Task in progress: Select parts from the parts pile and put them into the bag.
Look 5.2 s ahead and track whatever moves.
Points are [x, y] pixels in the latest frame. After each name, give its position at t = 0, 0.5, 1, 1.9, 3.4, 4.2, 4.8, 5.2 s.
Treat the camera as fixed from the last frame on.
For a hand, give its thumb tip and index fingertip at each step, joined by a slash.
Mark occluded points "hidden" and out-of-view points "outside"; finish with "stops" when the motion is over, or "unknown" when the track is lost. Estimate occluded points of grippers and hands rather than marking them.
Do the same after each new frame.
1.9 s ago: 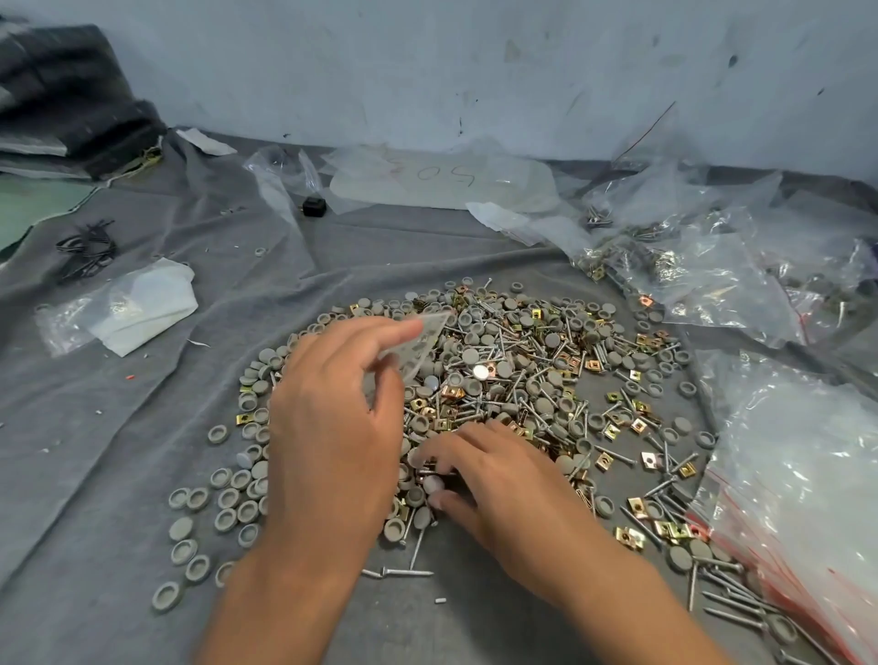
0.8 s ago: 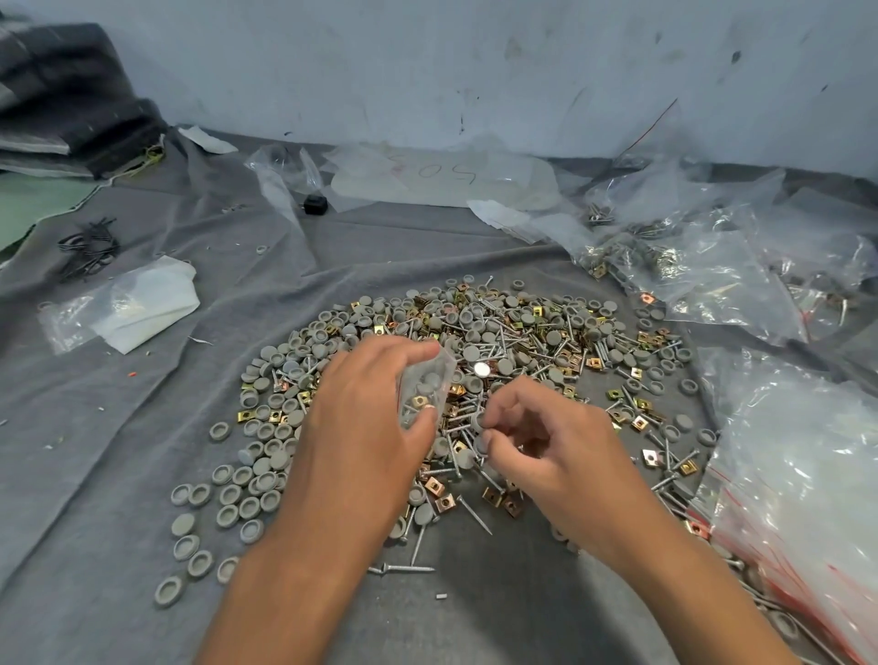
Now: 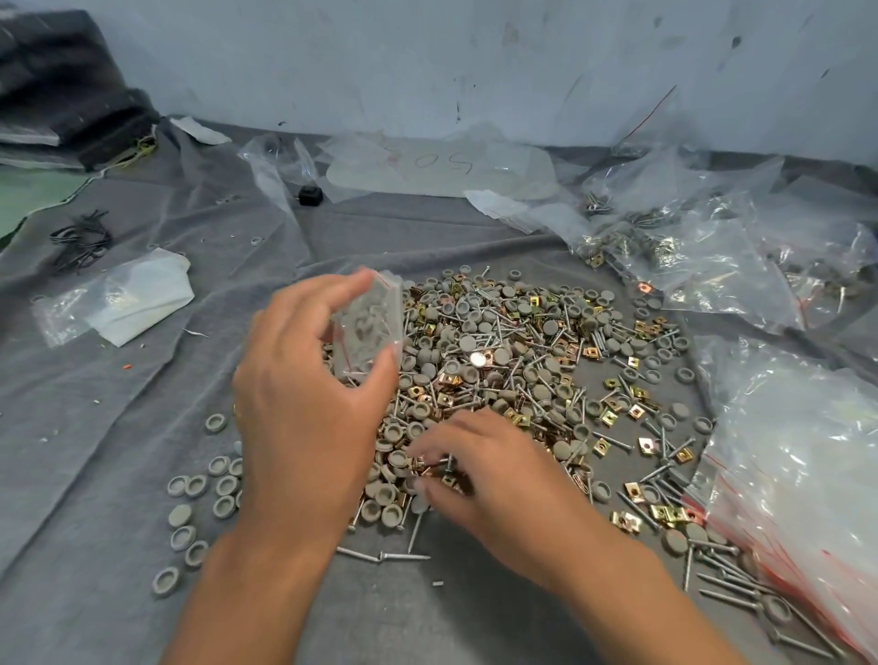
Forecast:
clear zip bag of parts: [368, 326] [396, 356] [420, 372] [415, 364] [441, 380] [431, 377] [450, 392] [445, 381]
left hand: [395, 352]/[370, 279] [417, 378]/[404, 305] [440, 398]/[433, 320] [434, 383]/[424, 316] [456, 405]/[450, 331] [448, 396]/[443, 328] [464, 421]/[462, 344] [458, 412]/[454, 335]
right hand: [412, 477]/[401, 448] [408, 488]/[410, 486] [463, 377]/[460, 367] [432, 536]/[427, 516] [476, 467]/[494, 459] [473, 460]/[484, 470] [473, 393]/[466, 367] [502, 423]/[505, 409]

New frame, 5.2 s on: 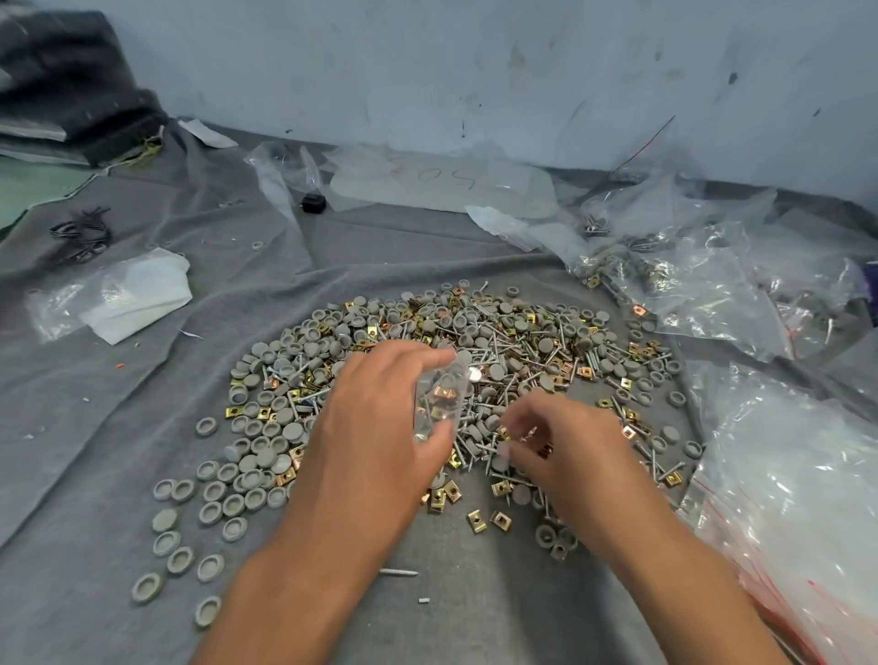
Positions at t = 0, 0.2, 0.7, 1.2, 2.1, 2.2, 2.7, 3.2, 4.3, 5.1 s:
right hand: [495, 439]/[499, 425] [487, 443]/[485, 433] [495, 457]/[493, 449] [475, 402]/[472, 387] [496, 490]/[479, 486] [505, 492]/[497, 493] [485, 500]/[476, 501] [472, 400]/[477, 376] [477, 434]/[460, 441] [469, 406]/[472, 396]

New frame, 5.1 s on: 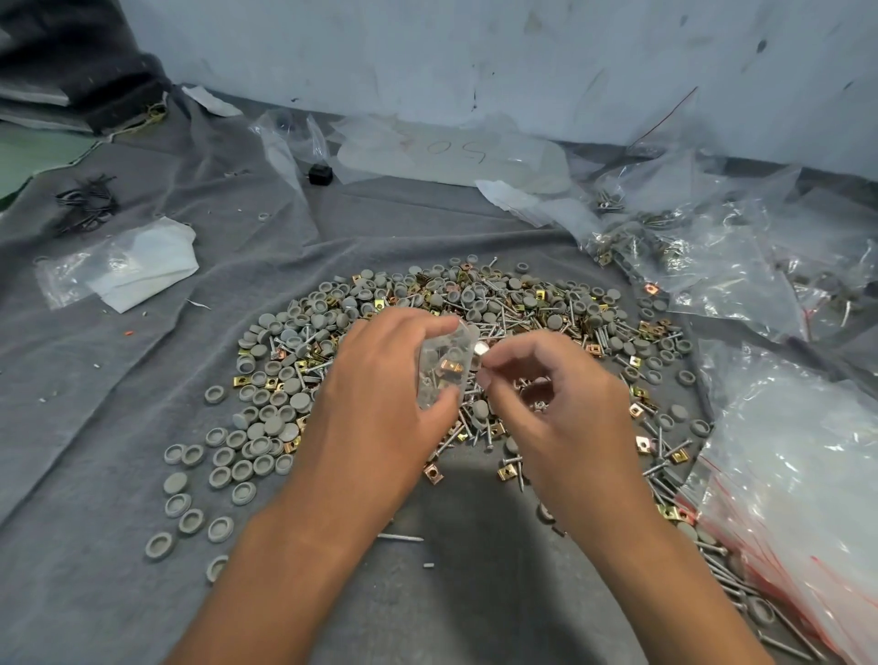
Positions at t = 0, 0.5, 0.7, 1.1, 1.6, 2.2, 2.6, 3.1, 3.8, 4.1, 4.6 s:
left hand: [459, 387]/[457, 317] [445, 380]/[445, 311] [446, 379]/[445, 312] [445, 380]/[446, 310] [456, 383]/[455, 314] [453, 385]/[455, 316] [456, 386]/[458, 318] [462, 395]/[464, 325] [456, 397]/[460, 324] [455, 394]/[459, 322] [468, 395]/[477, 331]
right hand: [477, 378]/[480, 367] [429, 467]/[428, 445] [427, 465]/[409, 458] [426, 485]/[417, 461] [465, 497]/[466, 485] [461, 469]/[443, 459] [435, 461]/[445, 450] [487, 442]/[478, 442] [462, 430]/[469, 419] [449, 464]/[447, 446] [505, 373]/[481, 346]

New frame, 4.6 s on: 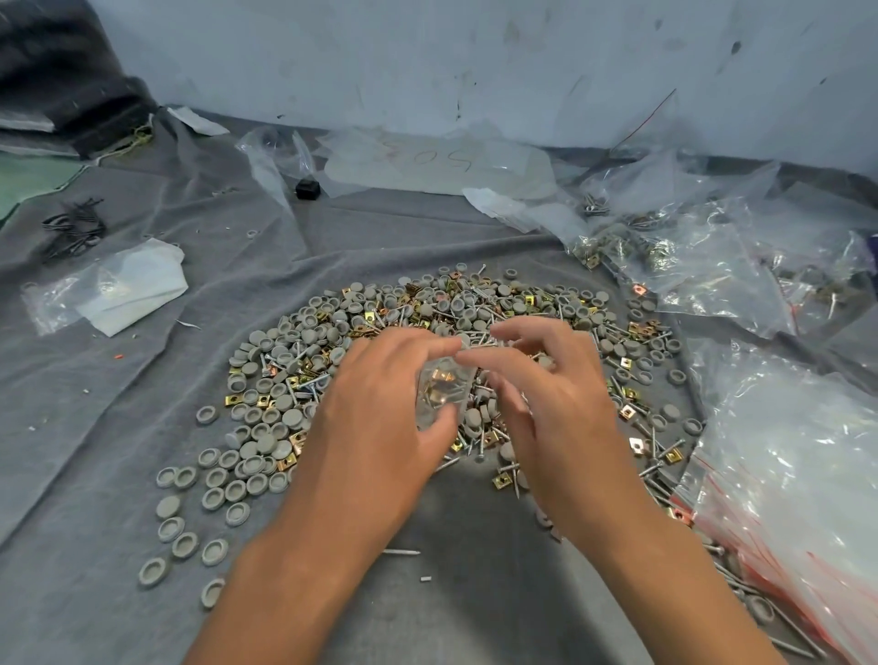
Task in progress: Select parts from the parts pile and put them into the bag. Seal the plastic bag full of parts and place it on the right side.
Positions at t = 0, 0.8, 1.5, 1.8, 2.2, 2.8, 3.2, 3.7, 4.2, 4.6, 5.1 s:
clear zip bag of parts: [443, 388] [477, 419] [491, 427] [492, 428] [490, 428] [503, 416] [509, 421] [510, 416] [727, 218] [744, 271] [744, 271]
left hand: [458, 405]/[463, 341] [451, 367]/[439, 315] [494, 394]/[476, 327] [502, 401]/[480, 328] [500, 401]/[468, 354] [471, 384]/[438, 343] [483, 398]/[469, 327] [478, 371]/[461, 317] [448, 337]/[415, 278] [460, 343]/[431, 292] [473, 356]/[457, 308]
right hand: [494, 381]/[469, 355] [531, 379]/[545, 327] [495, 386]/[513, 342] [503, 391]/[518, 341] [499, 390]/[516, 354] [525, 374]/[546, 342] [524, 376]/[550, 326] [501, 376]/[534, 336] [780, 182]/[793, 173] [777, 511]/[782, 471] [822, 443]/[853, 405]

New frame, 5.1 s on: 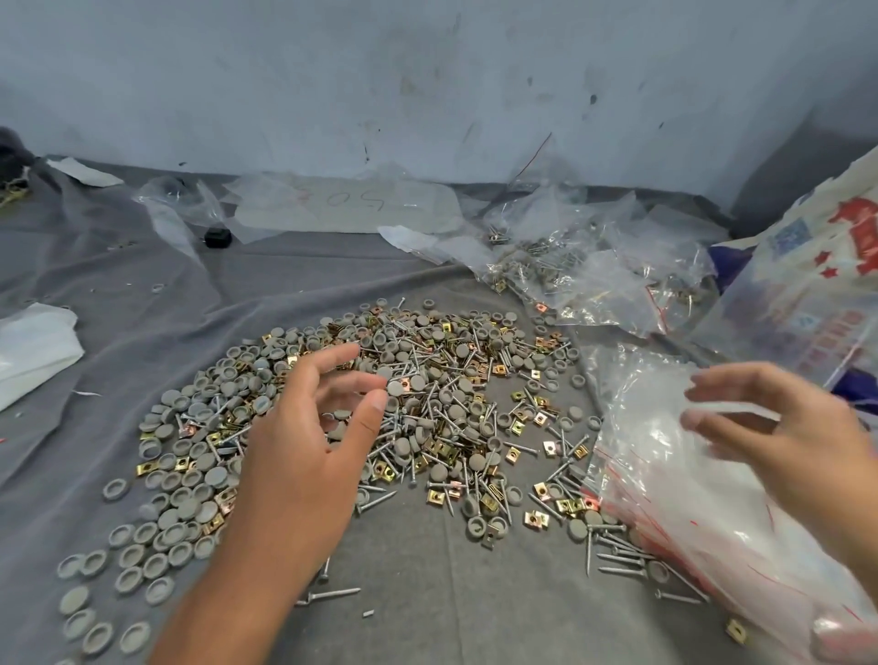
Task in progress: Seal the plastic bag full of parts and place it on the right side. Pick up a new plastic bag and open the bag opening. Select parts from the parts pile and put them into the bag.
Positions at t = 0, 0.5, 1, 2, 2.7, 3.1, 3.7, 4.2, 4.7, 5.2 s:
clear zip bag with red strip: [686, 446] [427, 396] [376, 406] [408, 396] [398, 402] [389, 397] [400, 410] [395, 410] [351, 380] [375, 416]
left hand: [383, 391]/[367, 349] [399, 401]/[402, 387] [400, 386]/[351, 358] [424, 445]/[422, 434] [370, 435]/[401, 404] [373, 424]/[403, 394] [424, 463]/[417, 401] [419, 446]/[410, 388] [354, 406]/[347, 350] [395, 434]/[389, 377]
right hand: [674, 422]/[689, 389] [501, 320]/[445, 342] [426, 408]/[441, 367] [421, 432]/[447, 387] [461, 537]/[450, 488] [452, 479]/[441, 464] [436, 420]/[436, 392] [458, 401]/[462, 396] [402, 455]/[396, 416] [422, 398]/[411, 377]

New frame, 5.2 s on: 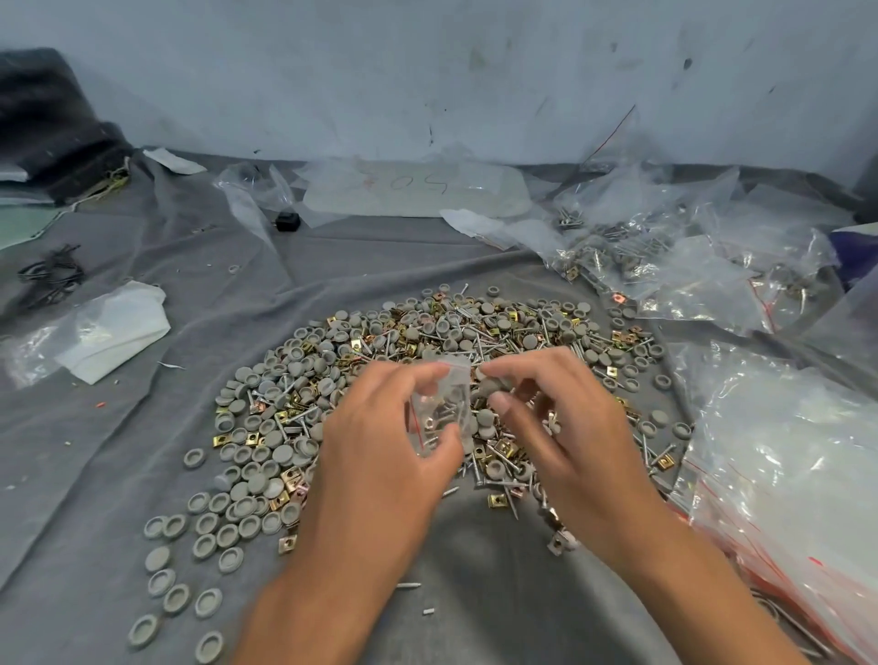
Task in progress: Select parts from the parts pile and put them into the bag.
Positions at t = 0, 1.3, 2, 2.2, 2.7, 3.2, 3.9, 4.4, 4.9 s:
clear zip bag with red strip: [442, 407] [437, 396] [389, 360] [390, 363] [396, 370] [397, 372] [453, 411] [453, 407] [411, 375]
left hand: [462, 428]/[459, 366] [462, 418]/[448, 351] [412, 375]/[389, 308] [415, 382]/[395, 320] [416, 389]/[401, 324] [419, 391]/[404, 326] [473, 437]/[469, 364] [470, 427]/[466, 356] [432, 401]/[419, 329]
right hand: [493, 391]/[482, 367] [491, 408]/[499, 383] [464, 448]/[453, 412] [458, 442]/[455, 420] [452, 424]/[455, 422] [449, 447]/[454, 450] [483, 398]/[468, 371] [499, 388]/[499, 377] [471, 440]/[462, 428]

